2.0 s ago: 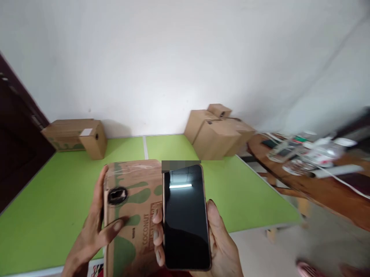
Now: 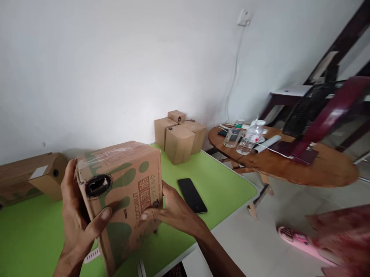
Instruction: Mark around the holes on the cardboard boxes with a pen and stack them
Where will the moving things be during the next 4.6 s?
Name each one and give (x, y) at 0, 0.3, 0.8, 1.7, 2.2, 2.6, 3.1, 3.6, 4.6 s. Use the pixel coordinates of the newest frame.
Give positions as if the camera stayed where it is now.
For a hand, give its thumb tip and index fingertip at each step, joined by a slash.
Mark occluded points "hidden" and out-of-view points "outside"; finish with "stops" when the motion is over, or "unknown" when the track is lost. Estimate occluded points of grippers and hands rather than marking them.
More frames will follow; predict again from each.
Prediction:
coconut-print cardboard box: (123, 200) (178, 141) (215, 144) (207, 147) stops
flat cardboard box with white label: (51, 176) (51, 176) (51, 176) (51, 176) (51, 176) (51, 176) (59, 171) (63, 197) (113, 206)
left hand: (111, 197)/(73, 157) (188, 166)/(150, 120) (220, 156)/(199, 127) (208, 168)/(189, 146) (122, 219)/(120, 195) (32, 235)/(33, 228) (65, 180)/(60, 180) (60, 202)/(55, 199) (69, 240)/(77, 203)
right hand: (144, 211)/(144, 181) (188, 165)/(191, 152) (220, 154)/(224, 149) (229, 155)/(230, 153) (114, 195)/(115, 191) (63, 199)/(73, 191) (42, 184)/(64, 164) (82, 177)/(95, 165) (126, 216)/(133, 193)

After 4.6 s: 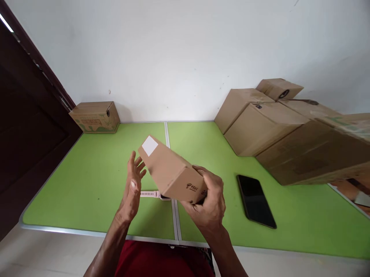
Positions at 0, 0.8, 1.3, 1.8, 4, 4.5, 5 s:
flat cardboard box with white label: (171, 171) (151, 165) (156, 168) (159, 168) (224, 177) (243, 217) (188, 175)
left hand: (132, 183)/(133, 152) (122, 175)/(122, 174) (130, 168)/(126, 155) (134, 173)/(132, 160) (215, 237)/(157, 141) (205, 239)/(184, 149) (180, 187)/(157, 156)
right hand: (178, 185)/(198, 169) (164, 179)/(194, 153) (181, 162)/(171, 164) (187, 162)/(187, 148) unknown

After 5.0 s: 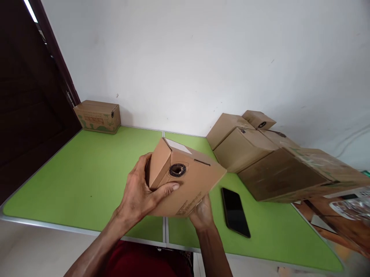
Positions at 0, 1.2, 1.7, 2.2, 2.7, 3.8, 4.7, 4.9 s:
flat cardboard box with white label: (184, 178) (166, 192) (140, 213) (149, 230) (164, 257) (165, 251) (166, 244) (169, 239)
black and clear pen: hidden hidden (183, 194) (194, 196) (206, 250) (192, 261) (213, 248) (215, 252)
left hand: (180, 185)/(161, 158) (156, 177)/(147, 164) (128, 184)/(127, 181) unknown

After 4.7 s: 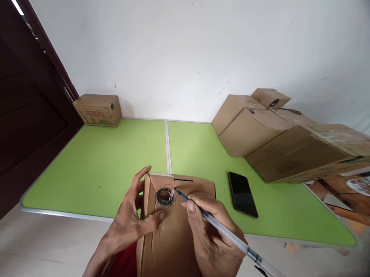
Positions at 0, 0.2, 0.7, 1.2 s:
flat cardboard box with white label: (175, 227) (177, 222) (169, 212) (153, 199)
black and clear pen: (223, 229) (224, 232) (205, 229) (198, 189)
left hand: (165, 209)/(147, 167) (165, 206)/(147, 166) (169, 202)/(143, 163) (148, 180)/(131, 159)
right hand: (189, 200)/(187, 202) (188, 200)/(184, 201) (174, 201)/(175, 191) (192, 181)/(193, 177)

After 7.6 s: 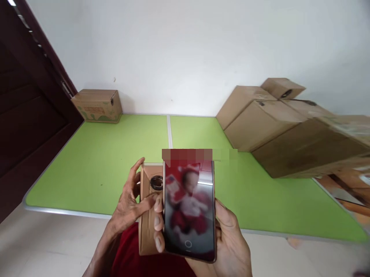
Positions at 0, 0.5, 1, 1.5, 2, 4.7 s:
black smartphone: (189, 208) (243, 195) (244, 195) (245, 196) (245, 196) hidden
flat cardboard box with white label: (151, 209) (178, 214) (180, 213) (201, 217) (203, 187) hidden
long cardboard box with green print: (98, 105) (98, 105) (98, 105) (98, 105) (98, 105) (111, 111)
left hand: (158, 195)/(142, 159) (173, 189)/(149, 157) (174, 188)/(151, 157) (187, 197)/(164, 154) (199, 183)/(169, 151) (85, 102)/(84, 97)
right hand: (212, 192)/(174, 198) (247, 187)/(229, 186) (244, 184)/(243, 197) (251, 193)/(248, 194) (240, 186)/(230, 166) (128, 99)/(127, 103)

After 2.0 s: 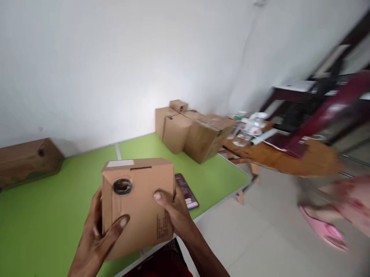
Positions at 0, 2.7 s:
long cardboard box with green print: (29, 162) (47, 163)
left hand: (128, 206)/(111, 184) outside
right hand: (157, 192)/(156, 177) (65, 145)/(69, 148)

